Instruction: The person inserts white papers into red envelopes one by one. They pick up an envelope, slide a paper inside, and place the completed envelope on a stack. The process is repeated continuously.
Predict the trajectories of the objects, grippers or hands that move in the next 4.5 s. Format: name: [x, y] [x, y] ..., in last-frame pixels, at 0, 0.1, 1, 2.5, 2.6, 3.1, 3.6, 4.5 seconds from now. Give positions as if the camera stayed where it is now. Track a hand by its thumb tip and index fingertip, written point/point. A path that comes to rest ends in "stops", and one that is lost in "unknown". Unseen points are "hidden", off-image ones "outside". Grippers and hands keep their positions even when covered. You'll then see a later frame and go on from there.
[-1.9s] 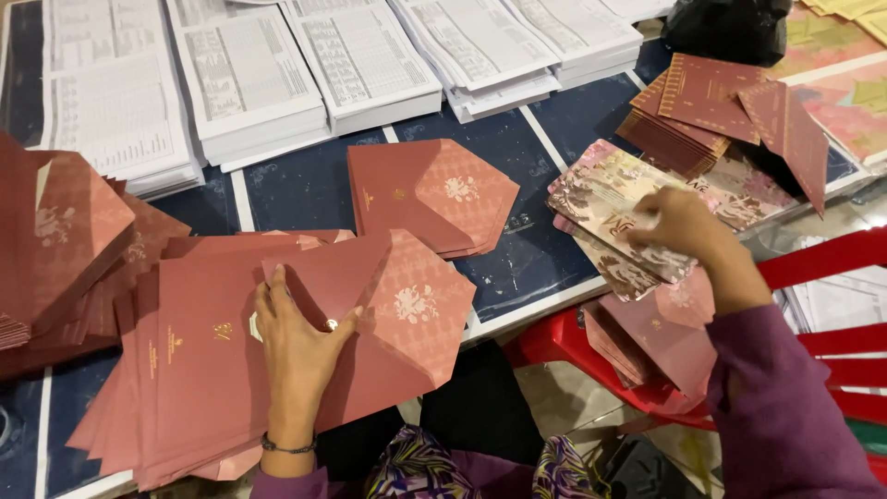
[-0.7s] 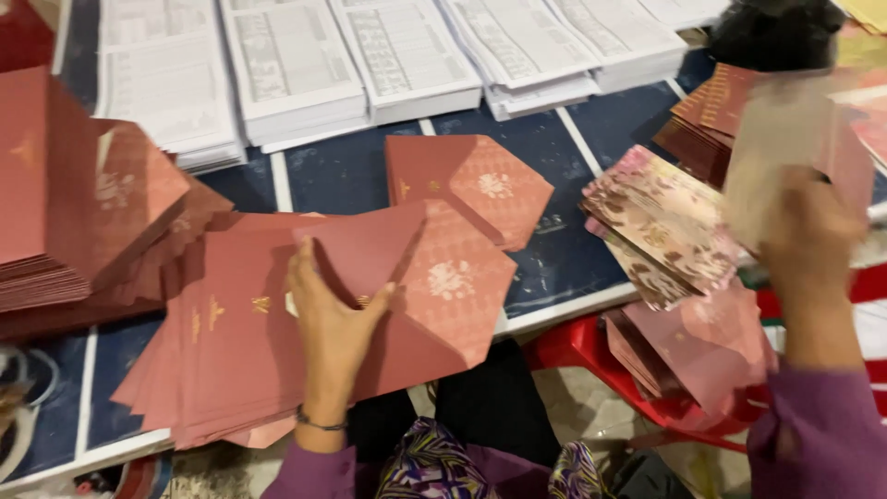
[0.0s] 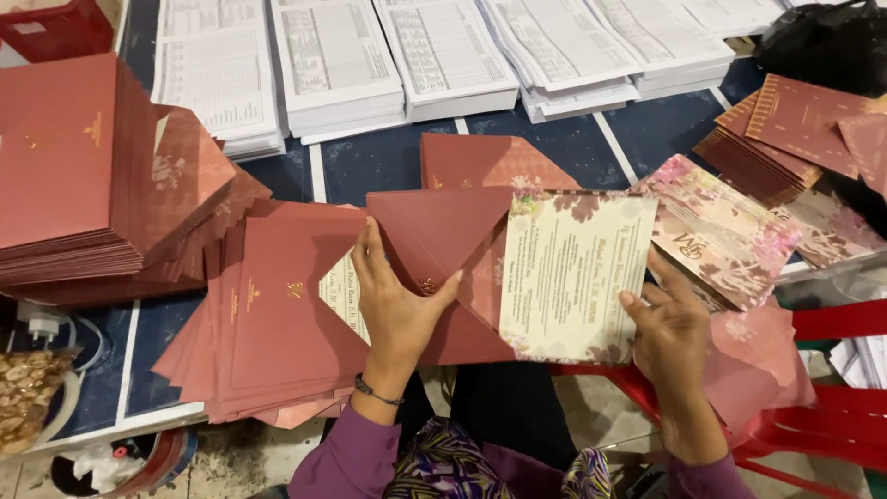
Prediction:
red envelope: [457, 274] [456, 272] [452, 265] [322, 284] stops
red envelope: [488, 165] [488, 165] [488, 165] [554, 352] [564, 349] [557, 370] [505, 326] [496, 284]
floral invitation card: [577, 277] [578, 275] [487, 267] [340, 282] stops
floral invitation card: [714, 227] [714, 227] [714, 227] [714, 227] [714, 227] [714, 227] [722, 213] [590, 294]
left hand: [459, 278]/[369, 218] [460, 278]/[368, 218] [456, 271]/[366, 213] [303, 307]/[284, 266] [485, 351]/[446, 270] [544, 374]/[467, 268] [489, 318]/[399, 254] [490, 281]/[415, 224]
right hand: [624, 296]/[655, 246] [631, 292]/[661, 245] [527, 278]/[551, 229] [573, 316]/[593, 311] [577, 311]/[600, 306] [610, 288]/[612, 291] [701, 258]/[717, 265] [646, 314]/[663, 272]

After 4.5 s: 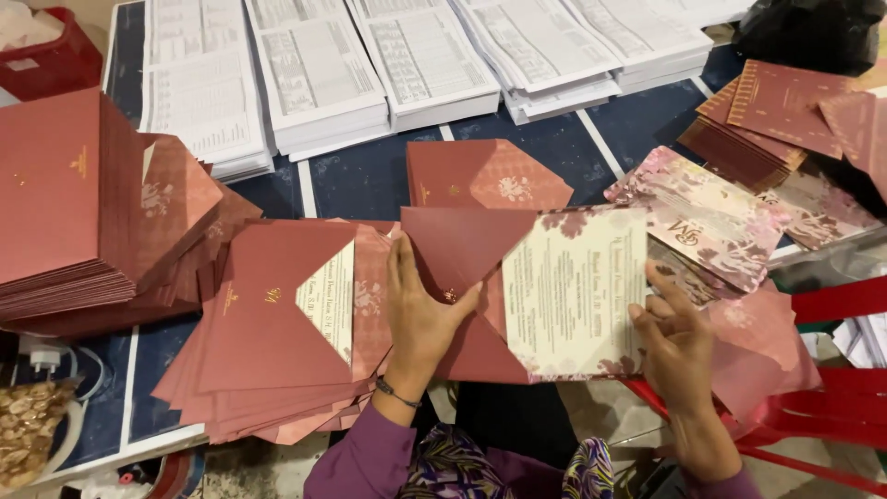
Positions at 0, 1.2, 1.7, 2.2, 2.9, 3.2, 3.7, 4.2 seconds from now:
red envelope: [482, 288] [301, 305] [294, 311] [294, 311] [294, 311] [294, 311] [294, 311] hidden
red envelope: [482, 177] [493, 192] [482, 270] [422, 271] [457, 264] [465, 276] [487, 297] [307, 312]
red envelope: hidden hidden [482, 173] [482, 173] [482, 173] [482, 173] [482, 173] [490, 201]
floral invitation card: [575, 292] [327, 295] [327, 297] [327, 297] [327, 297] [327, 297] [327, 297] hidden
floral invitation card: [700, 215] [700, 215] [700, 215] [702, 212] [600, 249] [566, 281] [509, 302] [327, 306]
left hand: [477, 285]/[400, 233] [306, 302]/[240, 272] [468, 273]/[354, 233] [402, 262]/[297, 237] [463, 253]/[364, 214] [477, 267]/[379, 214] [488, 297]/[398, 230] [302, 306]/[258, 271]
right hand: [633, 309]/[648, 266] [504, 239]/[511, 227] [493, 364]/[495, 364] [683, 254]/[699, 230] [651, 276]/[676, 244] [620, 289]/[645, 240] [512, 311]/[530, 266] [499, 259]/[520, 228]

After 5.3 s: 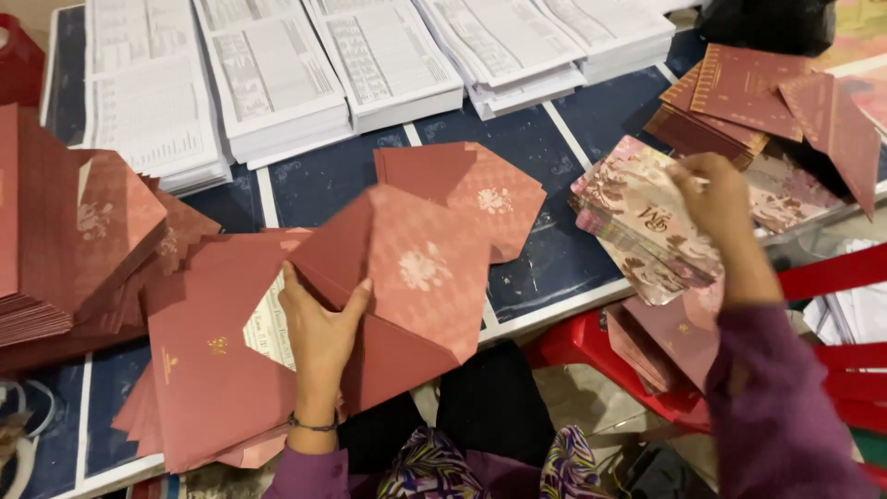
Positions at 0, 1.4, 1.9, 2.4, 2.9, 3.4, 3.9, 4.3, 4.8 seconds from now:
red envelope: [391, 288] [405, 306] [420, 307] [338, 300] [272, 322] [249, 334] stops
red envelope: [464, 187] [464, 187] [464, 187] [464, 187] [469, 204] [451, 290] [397, 305] [413, 307] [427, 302]
floral invitation card: [649, 208] [674, 192] [521, 301] [377, 294] [294, 307] [278, 311] stops
floral invitation card: hidden hidden [653, 214] [653, 214] [653, 214] [653, 214] [660, 203] [659, 203] [622, 232]
left hand: [367, 281]/[280, 261] [415, 285]/[309, 239] [447, 289]/[339, 238] [350, 289]/[246, 244] [276, 313]/[231, 281] [447, 302]/[320, 235] [375, 286]/[283, 251] [397, 289]/[311, 245] [428, 282]/[328, 238]
right hand: [667, 171]/[677, 171] [761, 253]/[757, 232] [579, 315]/[590, 269] [493, 304]/[498, 271] [476, 270]/[494, 244] [478, 382]/[470, 372] [639, 234]/[671, 215] [645, 236]/[679, 241] [705, 261]/[703, 278]

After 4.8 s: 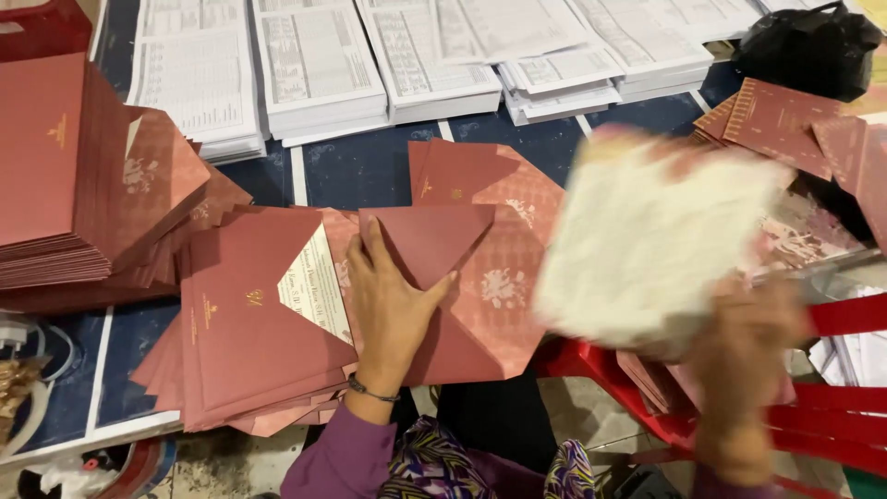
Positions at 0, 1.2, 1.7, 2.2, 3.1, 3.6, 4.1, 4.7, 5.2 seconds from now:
red envelope: [450, 291] [437, 289] [439, 295] [444, 312] [274, 299] stops
red envelope: [485, 177] [485, 177] [485, 177] [485, 177] [477, 204] [472, 209] [477, 218] [489, 257] [428, 263]
floral invitation card: [654, 243] [514, 299] [530, 295] [473, 309] [304, 288] stops
left hand: [457, 271]/[366, 216] [447, 278]/[353, 218] [364, 247]/[368, 264] [385, 275]/[377, 255] unknown
right hand: [732, 280]/[727, 296] [581, 312]/[592, 272] [593, 310]/[606, 268] [492, 318]/[502, 288] [474, 251]/[494, 245] [459, 263]/[495, 250] [487, 270]/[496, 270] [485, 344]/[493, 346] [706, 206]/[741, 193]

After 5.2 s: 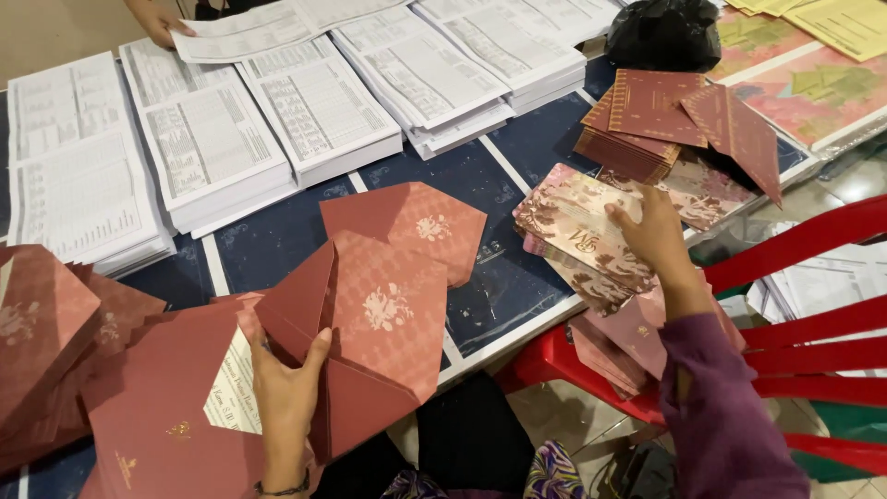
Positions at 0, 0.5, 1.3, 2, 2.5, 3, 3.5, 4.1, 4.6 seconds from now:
red envelope: [353, 340] [354, 336] [412, 330] [423, 345] [314, 355] [231, 394] [214, 404] stops
red envelope: [405, 225] [405, 225] [405, 225] [405, 225] [405, 225] [410, 241] [405, 326] [367, 330] [387, 332]
floral invitation card: [593, 222] [593, 229] [540, 316] [499, 339] [350, 342] [256, 371] [242, 386] stops
floral invitation card: hidden hidden [589, 232] [589, 232] [589, 232] [589, 232] [589, 232] [591, 222] [509, 314]
left hand: [325, 329]/[247, 315] [327, 326]/[264, 319] [409, 317]/[318, 292] [431, 331]/[337, 298] [317, 340]/[202, 323] [275, 375]/[205, 349] [400, 321]/[288, 278] [348, 324]/[240, 305] [395, 318]/[281, 289]
right hand: [609, 206]/[637, 185] [564, 272]/[595, 260] [596, 326]/[609, 293] [555, 333]/[560, 299] [453, 310]/[447, 294] [434, 299]/[447, 276] [452, 411]/[458, 395] [608, 244]/[602, 258] [568, 324]/[580, 279]

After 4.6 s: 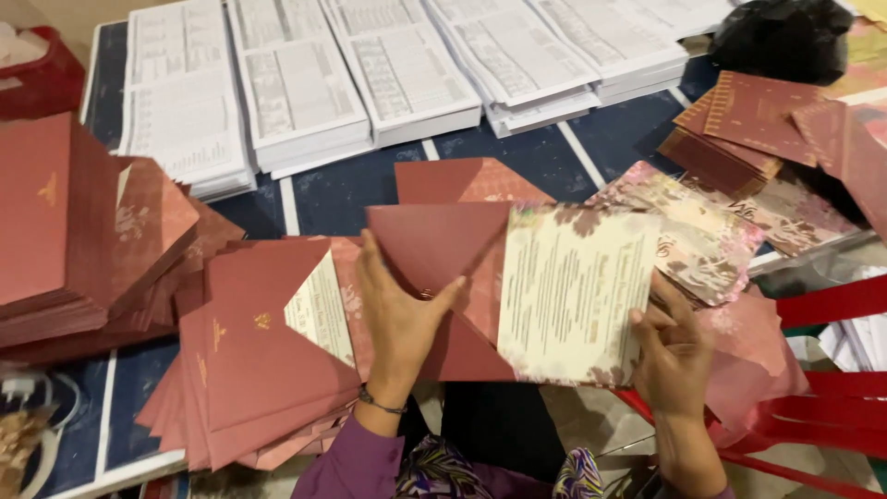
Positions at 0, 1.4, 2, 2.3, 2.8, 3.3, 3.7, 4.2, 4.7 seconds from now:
red envelope: [455, 288] [295, 317] [278, 326] [278, 326] [278, 326] [278, 326] [278, 326] [278, 326] hidden
red envelope: [464, 183] [470, 214] [468, 282] [441, 274] [452, 277] [455, 284] [471, 298] [349, 294] [297, 315]
red envelope: hidden hidden [480, 186] [480, 186] [480, 186] [480, 186] [480, 186] [480, 186] [481, 210]
floral invitation card: [577, 294] [312, 304] [309, 305] [309, 305] [309, 305] [309, 305] [309, 305] hidden hidden
floral invitation card: [686, 229] [686, 229] [686, 229] [679, 219] [679, 218] [582, 289] [542, 303] [371, 290] [322, 302]
left hand: [463, 278]/[361, 230] [312, 318]/[263, 280] [457, 293]/[350, 238] [425, 281]/[323, 234] [436, 283]/[339, 238] [459, 278]/[358, 234] [474, 303]/[385, 242] [340, 297]/[231, 254] [313, 312]/[255, 279]
right hand: [634, 316]/[654, 274] [481, 266]/[500, 247] [495, 362]/[504, 361] [636, 259]/[673, 231] [698, 251]/[692, 229] [638, 315]/[665, 275] [592, 321]/[608, 277] [511, 274]/[519, 251] [509, 247]/[521, 245]

